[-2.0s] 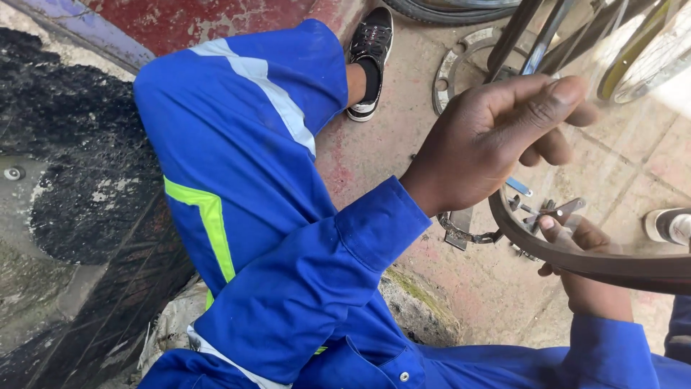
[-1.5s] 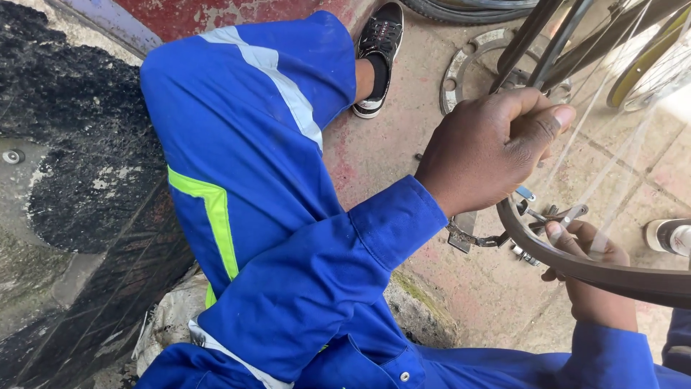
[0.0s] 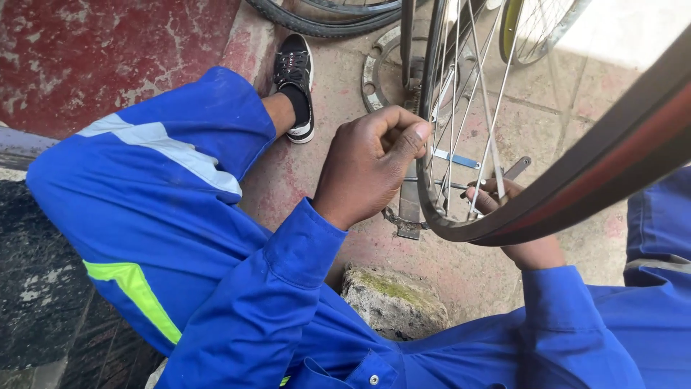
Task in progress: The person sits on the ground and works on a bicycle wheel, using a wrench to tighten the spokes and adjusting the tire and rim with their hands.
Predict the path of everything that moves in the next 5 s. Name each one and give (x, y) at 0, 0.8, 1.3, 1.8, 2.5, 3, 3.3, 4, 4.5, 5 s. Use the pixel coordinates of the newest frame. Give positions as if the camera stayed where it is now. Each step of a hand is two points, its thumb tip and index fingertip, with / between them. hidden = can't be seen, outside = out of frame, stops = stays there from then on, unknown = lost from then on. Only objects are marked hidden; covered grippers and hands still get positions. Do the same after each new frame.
bicycle wheel with red rim tape: (529, 130) (532, 133) (528, 127) (556, 122) (501, 125) (472, 130) (464, 130) (461, 129) (453, 128) (461, 130)
left hand: (425, 132)/(427, 138) (422, 133)/(422, 138) (425, 112)/(431, 129) (390, 108)/(437, 110) (401, 113)/(411, 123) (403, 119)/(413, 130) (407, 115)/(412, 134) (414, 127)/(420, 133) (409, 130)/(418, 146) (415, 127)/(422, 153)

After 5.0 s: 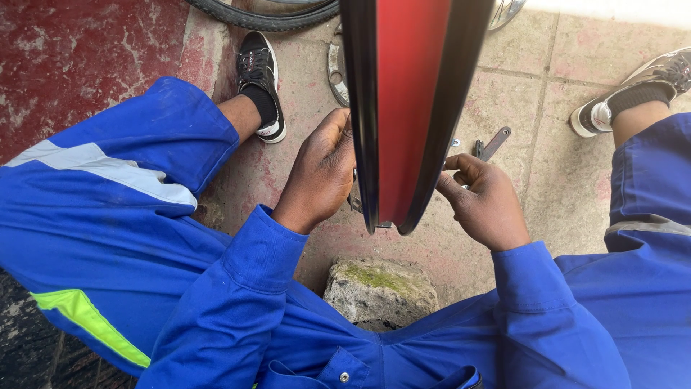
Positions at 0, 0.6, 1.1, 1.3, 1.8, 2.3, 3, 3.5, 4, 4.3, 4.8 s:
left hand: (355, 113)/(374, 138) (357, 113)/(378, 127) (361, 113)/(384, 136) (333, 97)/(379, 125) (337, 104)/(369, 121) (340, 106)/(369, 122) (347, 104)/(362, 101) (346, 104)/(365, 106) (362, 117)/(373, 112) (377, 124)/(375, 105) (353, 120)/(362, 115)

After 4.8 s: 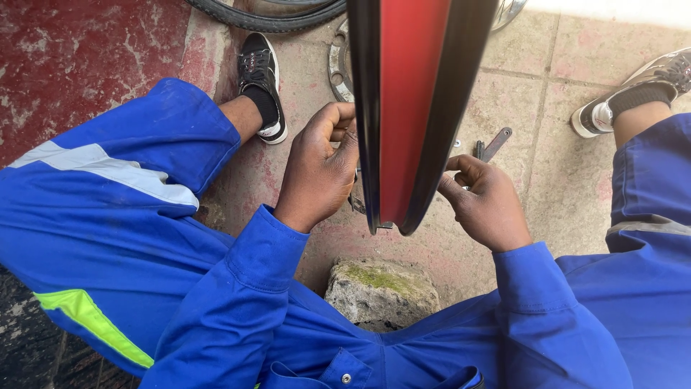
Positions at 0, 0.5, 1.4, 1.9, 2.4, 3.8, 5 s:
bicycle wheel with red rim tape: (408, 108) (421, 108) (407, 110) (410, 109) (409, 108) (380, 104) (404, 102)
left hand: (357, 120)/(366, 116) (371, 123)/(395, 134) (373, 122)/(375, 125) (380, 127)/(389, 146) (362, 119)/(373, 126) (382, 139)/(380, 149) (382, 139)/(372, 157)
right hand: (431, 173)/(438, 176) (434, 174)/(440, 176) (433, 174)/(440, 175) (433, 173)/(441, 175) (452, 169)/(452, 159) (381, 164)/(392, 157) (391, 172)/(404, 173)

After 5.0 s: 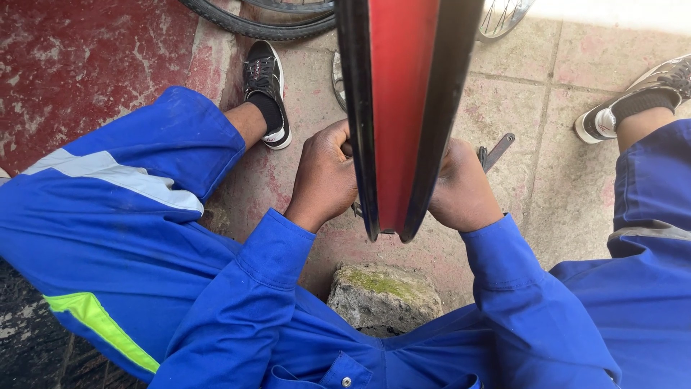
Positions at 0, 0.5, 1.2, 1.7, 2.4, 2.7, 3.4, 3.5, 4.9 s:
bicycle wheel with red rim tape: (399, 108) (413, 104) (450, 95) (455, 94) (431, 91) (416, 94) (450, 87) (451, 87) (487, 86)
left hand: (377, 145)/(368, 163) (366, 144)/(377, 148) (376, 146)/(380, 144) (374, 145)/(379, 156) (281, 116)/(302, 138) (280, 117)/(305, 134) (347, 146)/(343, 153) (349, 147)/(345, 154) (369, 177)/(372, 174)
right hand: (387, 177)/(400, 178) (392, 171)/(398, 163) (386, 165)/(393, 160) (441, 146)/(445, 144) (479, 125)/(482, 126) (488, 124)/(489, 125) (484, 124)/(486, 123) (484, 125)/(486, 124) (478, 128)/(479, 129)

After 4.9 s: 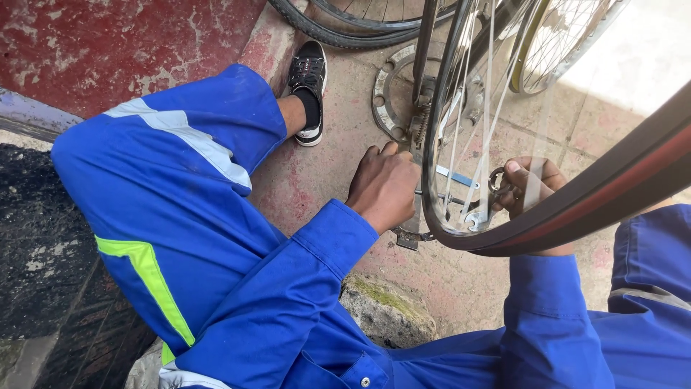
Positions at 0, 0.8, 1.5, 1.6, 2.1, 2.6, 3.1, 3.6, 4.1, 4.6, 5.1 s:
bicycle wheel with red rim tape: (534, 130) (536, 131) (535, 132) (535, 132) (533, 132) (532, 132) (528, 132) (520, 129) (553, 197) (532, 189) (520, 129)
left hand: (404, 188)/(407, 186) (405, 187)/(407, 186) (404, 186)/(406, 185) (403, 185)/(405, 185) (404, 185)/(405, 183) (405, 187)/(405, 183) (418, 156)/(424, 147) (465, 143)/(460, 160) (479, 124)/(540, 122) (458, 108)/(522, 153) (454, 128)/(441, 165)
right hand: (515, 164)/(516, 165) (521, 168)/(518, 162) (519, 168)/(518, 163) (515, 163)/(518, 164) (515, 166)/(517, 164) (515, 162)/(516, 166) (516, 162)/(515, 163) (523, 159)/(528, 157) (521, 157)/(525, 156) (524, 159)/(524, 155) (524, 160)/(529, 158)

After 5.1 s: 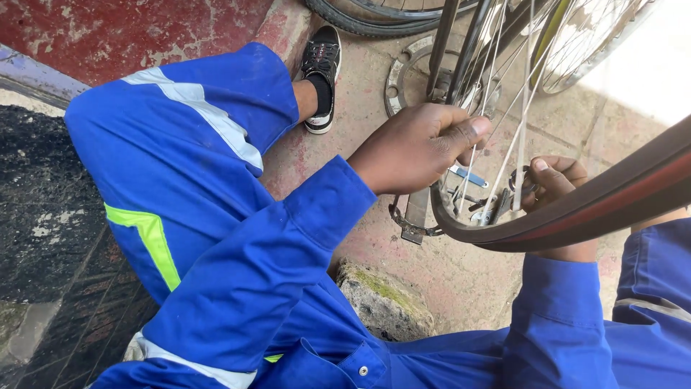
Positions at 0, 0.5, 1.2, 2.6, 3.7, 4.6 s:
bicycle wheel with red rim tape: (551, 130) (545, 129) (541, 133) (541, 130) (517, 121) (522, 123)
small ring-shaped metal spoke wrench: (519, 179) (520, 180) (518, 180) (508, 177) (459, 189) (455, 192)
left hand: (483, 125)/(463, 162) (464, 130)/(451, 160) (507, 96)/(540, 82) (486, 133)/(483, 134) (466, 145)/(467, 134) (465, 144)/(467, 136)
right hand: (544, 165)/(549, 164) (546, 163)/(545, 164) (542, 162)/(540, 162) (536, 166)/(530, 157) (479, 177)/(474, 167) (469, 180)/(467, 166)

